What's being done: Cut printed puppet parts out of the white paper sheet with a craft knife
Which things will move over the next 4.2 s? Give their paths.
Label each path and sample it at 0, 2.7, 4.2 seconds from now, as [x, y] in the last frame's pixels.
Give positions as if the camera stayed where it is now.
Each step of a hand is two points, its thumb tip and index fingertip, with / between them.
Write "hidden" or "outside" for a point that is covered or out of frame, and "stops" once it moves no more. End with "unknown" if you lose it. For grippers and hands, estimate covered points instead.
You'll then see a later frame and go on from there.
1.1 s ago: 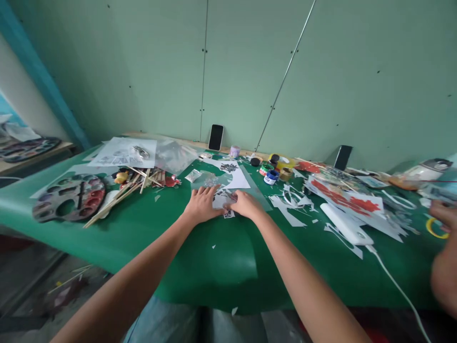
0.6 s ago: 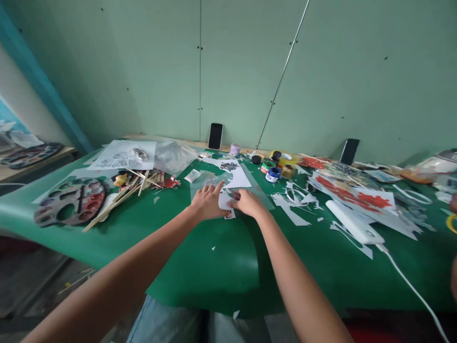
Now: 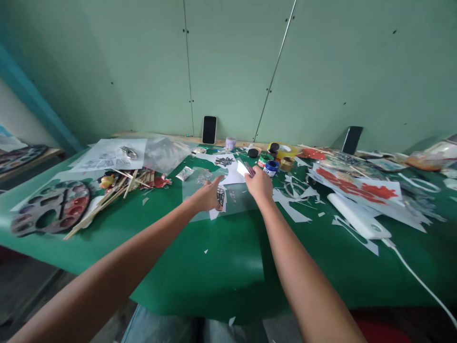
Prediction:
craft knife: hidden [244, 179] [230, 198]
small black-and-white puppet cutout: [221, 197] [227, 169] [227, 169]
left hand: [221, 208]/[225, 175] [210, 161]/[207, 158] [199, 198]/[199, 195]
right hand: [249, 175]/[249, 175] [245, 185]/[245, 186] [230, 199]/[226, 195]

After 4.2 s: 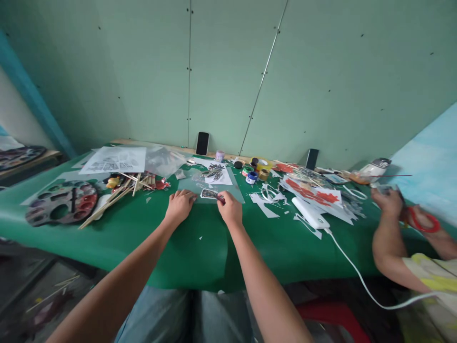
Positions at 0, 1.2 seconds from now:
colorful printed puppet piece with white border: [209, 194] [200, 216]
left hand: [195, 199]/[195, 197] [196, 219]/[195, 215]
right hand: [220, 200]/[217, 197] [220, 207]/[226, 201]

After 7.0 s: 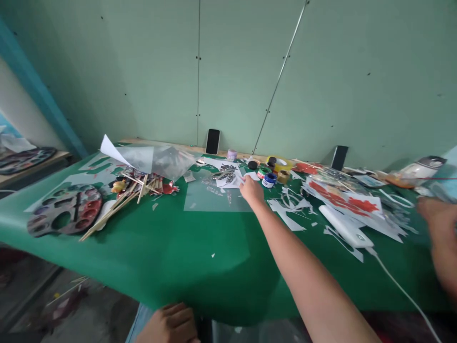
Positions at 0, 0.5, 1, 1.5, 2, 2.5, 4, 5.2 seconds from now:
craft knife: hidden hidden hidden [234, 208] [238, 209] [226, 218] [236, 207] [247, 222]
colorful printed puppet piece with white border: [252, 176] [244, 178] [235, 190] [219, 209] [225, 222] [222, 224] [219, 225] [225, 235]
left hand: [198, 342]/outside [190, 248]/[187, 260] [212, 197]/[209, 191] [220, 209]/[217, 210] [218, 226]/[222, 212] [216, 227]/[219, 225] [215, 227]/[222, 224] [222, 247]/[227, 234]
right hand: [239, 185]/[243, 183] [243, 176]/[248, 175] unknown

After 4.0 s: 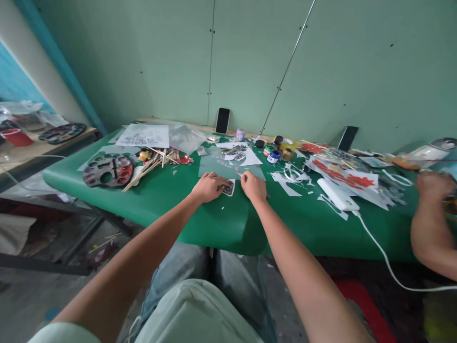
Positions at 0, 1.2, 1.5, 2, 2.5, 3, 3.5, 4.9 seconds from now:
craft knife: [241, 175] [250, 186] [249, 186] [251, 185] [253, 187] [255, 188] [257, 188] [262, 195]
colorful printed puppet piece with white border: [226, 188] [232, 195] stops
left hand: [223, 188]/[229, 188] [228, 203]/[233, 194] stops
right hand: [244, 178]/[242, 180] [237, 187]/[235, 190] [237, 188]/[235, 191] [237, 189]/[235, 190] [239, 189]/[237, 191] [242, 190]/[239, 191] [243, 191]/[240, 190] [246, 194]/[246, 193]

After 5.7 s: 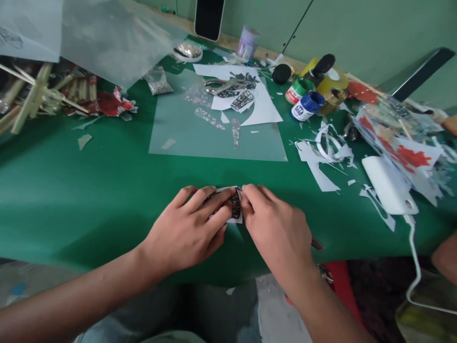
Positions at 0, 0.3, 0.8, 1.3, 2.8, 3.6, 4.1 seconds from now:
craft knife: [280, 220] [280, 222] [282, 220] [282, 224] [294, 217] [301, 225] [305, 234]
colorful printed puppet piece with white border: [228, 204] [228, 204] [232, 206] [230, 208] [240, 210] [242, 211] [244, 211]
left hand: [223, 220]/[231, 206] [225, 222]/[231, 208] [230, 222]/[238, 207] [226, 221]/[236, 206] [239, 228]/[244, 202] [239, 226]/[249, 202] [242, 228]/[250, 204]
right hand: [247, 196]/[247, 204] [249, 196]/[247, 205] [248, 196]/[246, 201] [249, 198]/[248, 202] [259, 201]/[255, 199] [266, 205]/[264, 208] [272, 209]/[268, 214]

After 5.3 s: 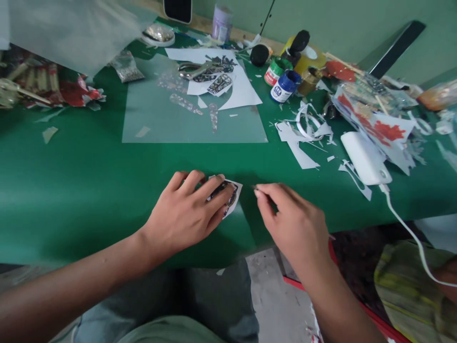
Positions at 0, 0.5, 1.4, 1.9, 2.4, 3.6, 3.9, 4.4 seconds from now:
craft knife: [284, 203] [262, 196] [258, 188] [262, 192] [263, 203] [266, 195] [267, 197] [259, 184]
colorful printed puppet piece with white border: [224, 195] [215, 198] [223, 198] [222, 198] [220, 197] [223, 196] [223, 197] [220, 199]
left hand: [222, 203]/[232, 187] [217, 198]/[216, 189] [213, 209]/[217, 188] [213, 209]/[217, 187] [213, 209]/[218, 189] [213, 209]/[219, 189] [214, 209]/[219, 189] [206, 205]/[217, 191]
right hand: [260, 194]/[257, 194] [238, 181]/[236, 183] [225, 179]/[223, 181] [226, 181]/[229, 188] [229, 184]/[228, 192] [233, 185]/[233, 190] [234, 186]/[232, 191] [232, 181]/[231, 188]

